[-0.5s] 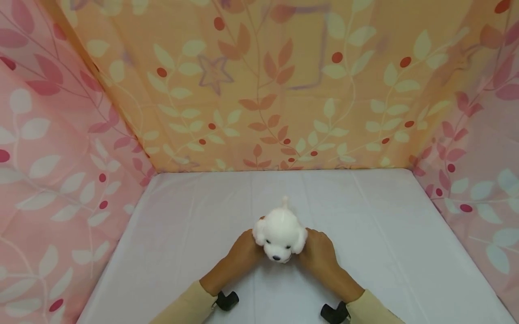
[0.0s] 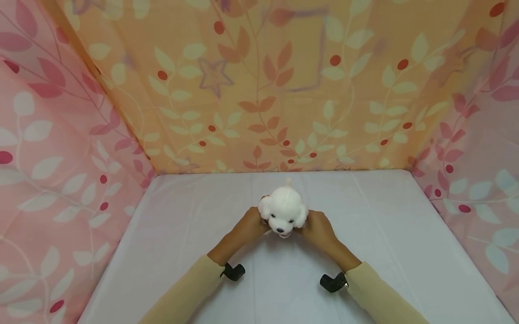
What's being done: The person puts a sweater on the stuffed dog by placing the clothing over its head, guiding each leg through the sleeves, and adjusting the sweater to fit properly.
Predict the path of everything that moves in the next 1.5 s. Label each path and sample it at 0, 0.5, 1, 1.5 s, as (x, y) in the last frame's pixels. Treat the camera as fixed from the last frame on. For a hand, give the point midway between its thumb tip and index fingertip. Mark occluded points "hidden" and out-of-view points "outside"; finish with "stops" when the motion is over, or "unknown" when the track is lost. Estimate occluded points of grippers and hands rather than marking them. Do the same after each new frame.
left hand: (274, 224) (274, 215) (271, 225) (261, 223)
right hand: (295, 226) (299, 224) (298, 224) (304, 217)

